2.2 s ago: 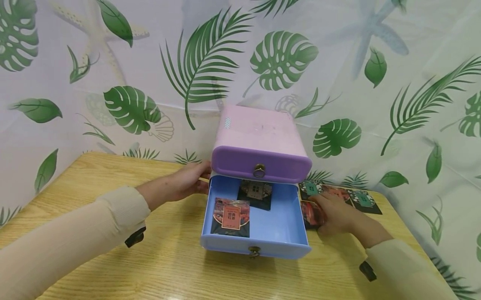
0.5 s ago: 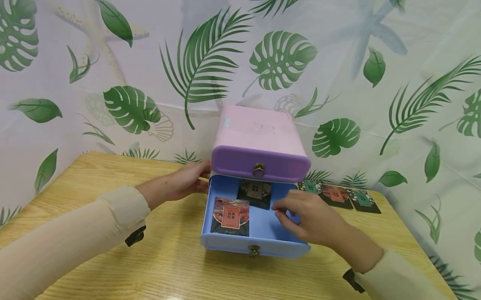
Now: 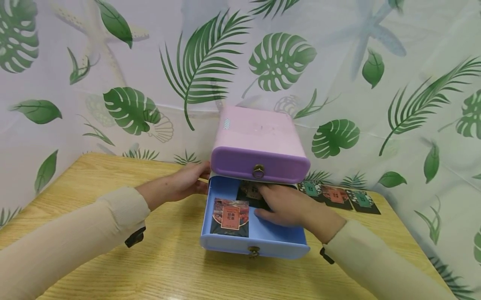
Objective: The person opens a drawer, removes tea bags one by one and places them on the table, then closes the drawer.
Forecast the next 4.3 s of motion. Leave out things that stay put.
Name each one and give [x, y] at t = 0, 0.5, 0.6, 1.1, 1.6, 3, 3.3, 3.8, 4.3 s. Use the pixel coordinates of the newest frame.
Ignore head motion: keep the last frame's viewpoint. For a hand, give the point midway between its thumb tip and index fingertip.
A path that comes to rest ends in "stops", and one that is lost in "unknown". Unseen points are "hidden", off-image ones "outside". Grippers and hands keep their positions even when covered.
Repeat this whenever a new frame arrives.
beige and black tea bag: [252, 193] [258, 201] [260, 199] [303, 194] [334, 197] [343, 219] stops
right hand: [260, 193] [266, 202] [270, 201] [303, 192] [337, 197] [336, 211] [316, 191] [247, 213] [238, 216]

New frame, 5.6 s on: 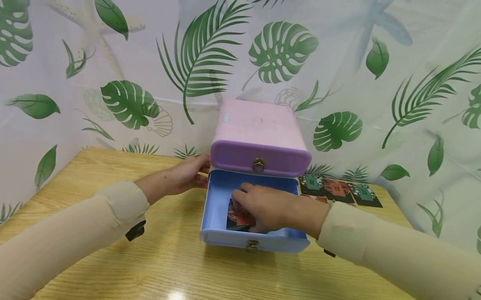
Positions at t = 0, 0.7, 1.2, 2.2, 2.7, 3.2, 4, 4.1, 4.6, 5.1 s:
red and black tea bag: [240, 217] [266, 209] [306, 198] [387, 202] [389, 203] [390, 208] [390, 239] [396, 243] [395, 243] [393, 240]
right hand: [250, 214] [273, 207] [307, 198] [381, 203] [383, 203] [385, 207] [384, 231] [383, 232] [381, 231] [380, 228]

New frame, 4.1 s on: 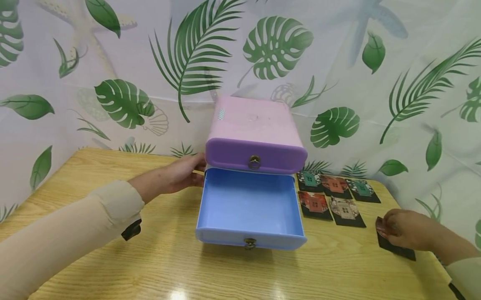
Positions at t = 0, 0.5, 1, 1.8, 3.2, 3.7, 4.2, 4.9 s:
red and black tea bag: [394, 239] [393, 239] [391, 236] [375, 217] [378, 219] stops
right hand: [381, 228] [379, 227] [379, 224] [367, 210] [361, 197] [341, 206] [308, 235] [262, 260]

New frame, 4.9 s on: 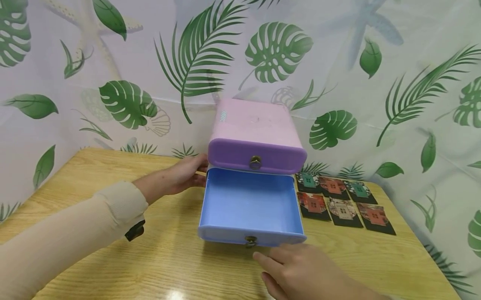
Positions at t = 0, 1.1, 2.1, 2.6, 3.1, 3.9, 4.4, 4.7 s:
blue plastic drawer: [252, 209] [252, 209] [252, 200] [252, 193] [252, 188] [251, 179] stops
left hand: [224, 162] [224, 162] [224, 162] [224, 163] [224, 163] [223, 162] [220, 185] [221, 183]
right hand: [263, 257] [260, 259] [261, 240] [260, 226] [260, 215] [258, 200] [257, 205] [257, 214]

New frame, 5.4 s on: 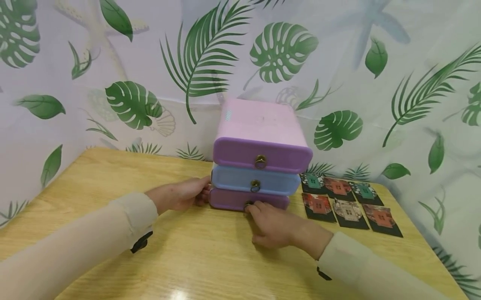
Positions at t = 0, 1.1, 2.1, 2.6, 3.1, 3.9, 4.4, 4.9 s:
purple plastic drawer: [249, 200] [249, 205] [249, 210] [249, 213] [248, 227] [248, 239] stops
right hand: [256, 217] [257, 227] [255, 241] [256, 247] [254, 274] [256, 296] [260, 250] [260, 236]

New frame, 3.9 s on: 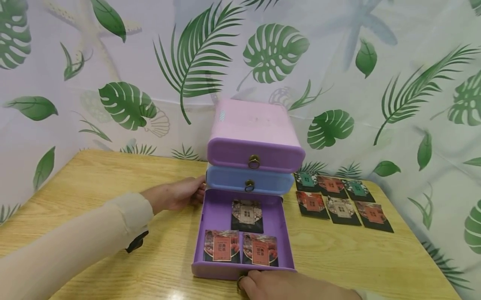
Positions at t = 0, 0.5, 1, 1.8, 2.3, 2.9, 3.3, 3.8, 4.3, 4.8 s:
red and black tea bag: [260, 250] [260, 250] [260, 250] [252, 249] [252, 249] [269, 235] [300, 229] [315, 235] [319, 236] [319, 231]
right hand: [251, 293] [255, 248] [255, 234] [258, 235] [256, 237] [273, 225] [299, 218] [309, 228] [311, 229] [310, 220]

